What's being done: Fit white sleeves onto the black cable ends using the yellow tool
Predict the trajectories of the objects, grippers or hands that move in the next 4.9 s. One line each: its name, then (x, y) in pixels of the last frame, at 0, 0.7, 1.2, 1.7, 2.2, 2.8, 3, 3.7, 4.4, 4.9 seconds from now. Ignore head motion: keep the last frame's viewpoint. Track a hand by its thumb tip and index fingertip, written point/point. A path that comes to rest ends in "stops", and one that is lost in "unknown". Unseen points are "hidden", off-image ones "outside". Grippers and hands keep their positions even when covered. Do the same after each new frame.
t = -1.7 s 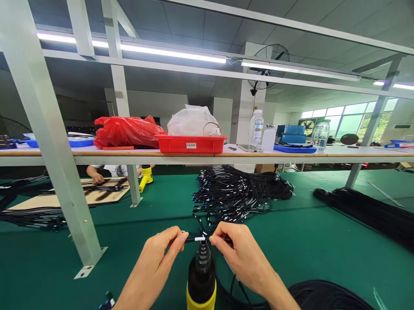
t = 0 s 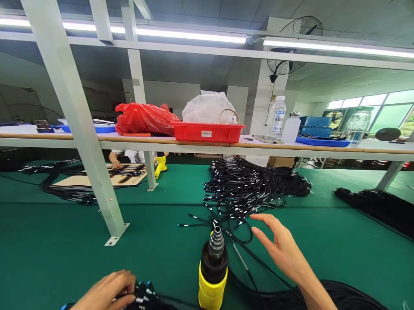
black cable with white sleeve: (135, 294) (210, 283) (219, 237) (219, 227) stops
right hand: (256, 227)/(251, 217) (213, 285)/(205, 261) (232, 232)/(241, 243) (230, 226)/(239, 233) (229, 225)/(236, 231) (232, 224)/(231, 236) (231, 225)/(230, 236) (232, 226)/(232, 233) (231, 225)/(233, 238) (232, 226)/(234, 238)

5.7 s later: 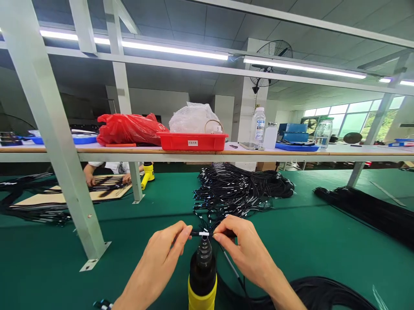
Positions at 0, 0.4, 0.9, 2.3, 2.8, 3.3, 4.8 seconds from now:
black cable with white sleeve: hidden hidden hidden hidden hidden (207, 250) (206, 232)
left hand: (192, 226)/(183, 250) (192, 230)/(188, 240) (191, 225)/(190, 235) unknown
right hand: (218, 234)/(215, 242) (217, 235)/(215, 240) (220, 225)/(218, 235) (258, 253)/(253, 242) unknown

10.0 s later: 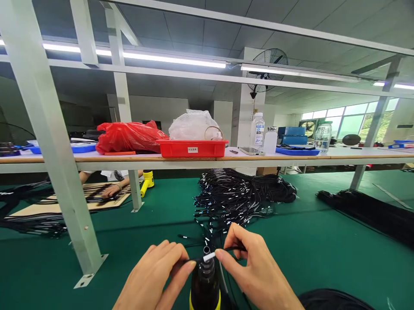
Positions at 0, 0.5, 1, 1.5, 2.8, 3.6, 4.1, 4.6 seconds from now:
black cable with white sleeve: (209, 257) (207, 247) (207, 246) (209, 246) (204, 248) (207, 249) (206, 245) (206, 245)
right hand: (220, 249)/(230, 256) (218, 245)/(226, 252) (218, 244)/(226, 251) (219, 243)/(228, 250) (219, 242)/(222, 263) (221, 243)/(223, 263) (221, 243)/(218, 253) (221, 242)/(217, 252)

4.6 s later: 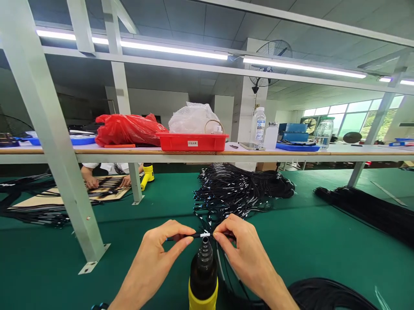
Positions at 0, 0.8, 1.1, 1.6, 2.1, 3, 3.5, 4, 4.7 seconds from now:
black cable with white sleeve: (205, 235) (204, 239) (205, 236) (205, 238) (203, 241) (212, 281) (209, 286) (206, 259) (204, 237)
left hand: (192, 235)/(197, 236) (191, 230)/(184, 254) (194, 231)/(192, 240) (194, 234)/(191, 242) (191, 232)/(187, 250) unknown
right hand: (219, 233)/(215, 241) (216, 228)/(220, 250) (218, 234)/(220, 246) (218, 236)/(218, 247) (218, 242)/(218, 253) (229, 278)/(229, 296) (225, 280)/(226, 296) (225, 258)/(222, 269) (219, 232)/(219, 246)

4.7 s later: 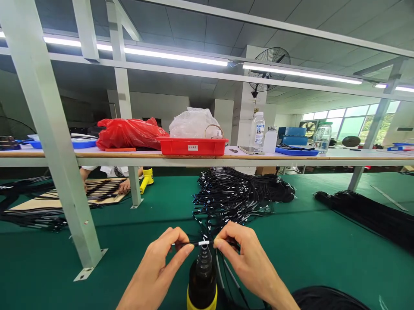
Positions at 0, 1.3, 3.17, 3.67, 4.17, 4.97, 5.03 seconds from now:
black cable with white sleeve: (204, 243) (206, 243) (207, 274) (208, 284) (210, 265) (206, 244) (206, 244)
right hand: (219, 238)/(219, 252) (219, 240)/(220, 254) (220, 269)/(222, 294) (222, 279)/(224, 299) (222, 257)/(231, 280) (218, 240)/(223, 256) (218, 240)/(224, 255)

